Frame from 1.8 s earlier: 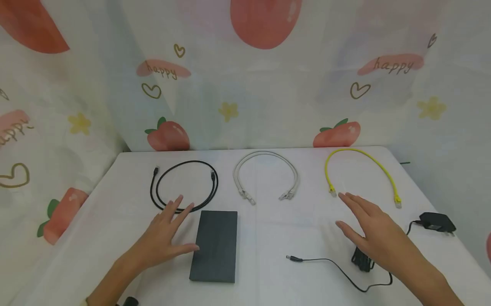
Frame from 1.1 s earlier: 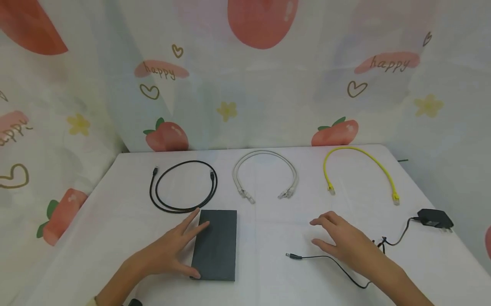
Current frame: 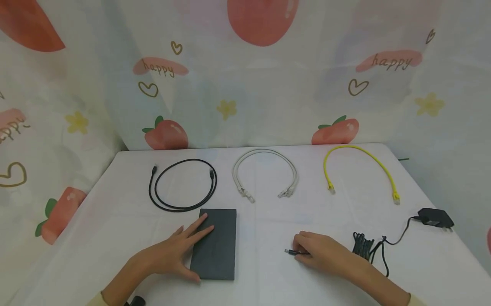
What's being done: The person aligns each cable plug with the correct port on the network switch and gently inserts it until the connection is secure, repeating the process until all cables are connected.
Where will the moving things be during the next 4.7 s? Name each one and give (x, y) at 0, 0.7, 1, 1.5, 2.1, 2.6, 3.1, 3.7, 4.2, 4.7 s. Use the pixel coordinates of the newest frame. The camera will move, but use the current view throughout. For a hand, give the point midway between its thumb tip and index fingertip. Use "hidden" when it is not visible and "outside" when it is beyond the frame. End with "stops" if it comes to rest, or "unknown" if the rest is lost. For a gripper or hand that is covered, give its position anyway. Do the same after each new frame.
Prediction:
right hand: (304, 254) (294, 241) (287, 233) (281, 228) (274, 224) (267, 219) (257, 219) (254, 217) stops

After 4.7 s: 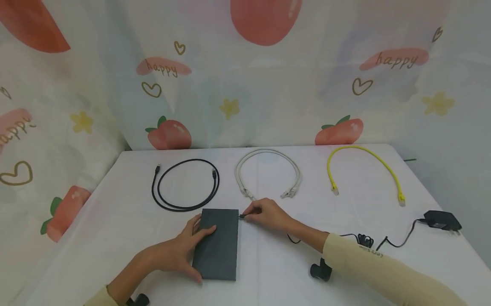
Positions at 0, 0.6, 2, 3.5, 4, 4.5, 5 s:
right hand: (253, 216) (253, 217) (254, 216) (317, 187) (339, 183) (358, 178) (381, 176)

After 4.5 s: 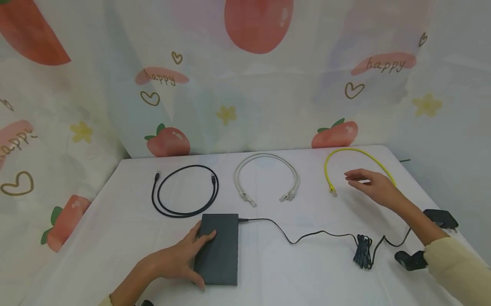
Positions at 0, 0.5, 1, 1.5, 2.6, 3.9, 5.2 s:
yellow ethernet cable: (363, 152) (363, 152) (363, 152) (363, 152) (369, 154) (382, 165) (383, 183)
right hand: (355, 179) (377, 177) (394, 181) (407, 187) (392, 198) (370, 191) (354, 207)

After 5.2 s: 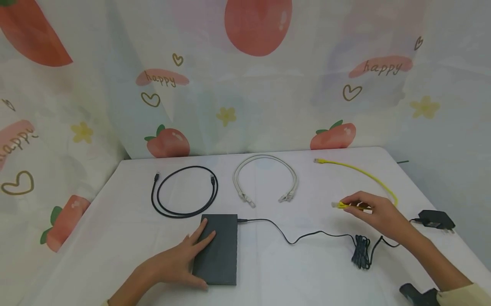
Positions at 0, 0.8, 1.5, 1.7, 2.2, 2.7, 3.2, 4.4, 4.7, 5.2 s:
yellow ethernet cable: (380, 183) (377, 198) (373, 211) (370, 213) (364, 219) (361, 225) (359, 227) (352, 228) (352, 226) (347, 224)
right hand: (352, 208) (339, 226) (323, 246) (315, 253) (296, 262) (279, 263) (273, 267) (264, 264) (264, 264) (259, 267)

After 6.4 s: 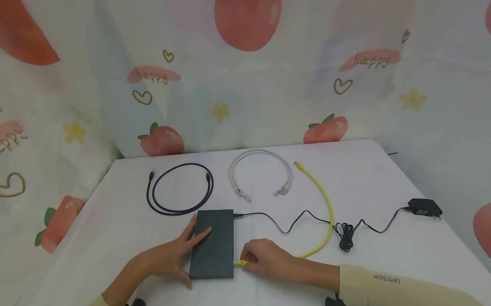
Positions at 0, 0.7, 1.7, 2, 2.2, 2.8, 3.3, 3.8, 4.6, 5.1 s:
right hand: (252, 264) (251, 265) (248, 266) (248, 265) (248, 265) (248, 266) (251, 258) (253, 238) (277, 199) (287, 191)

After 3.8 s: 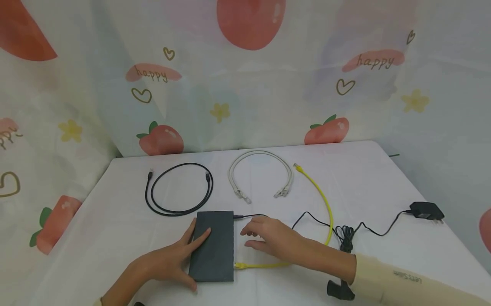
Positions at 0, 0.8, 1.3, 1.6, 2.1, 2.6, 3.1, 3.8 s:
light gray ethernet cable: (261, 153) (261, 153) (261, 153) (260, 152) (260, 152) (261, 154) (276, 161) (330, 145)
right hand: (254, 241) (277, 201) (287, 192) (288, 192) (286, 192) (282, 171) (301, 144) (356, 98)

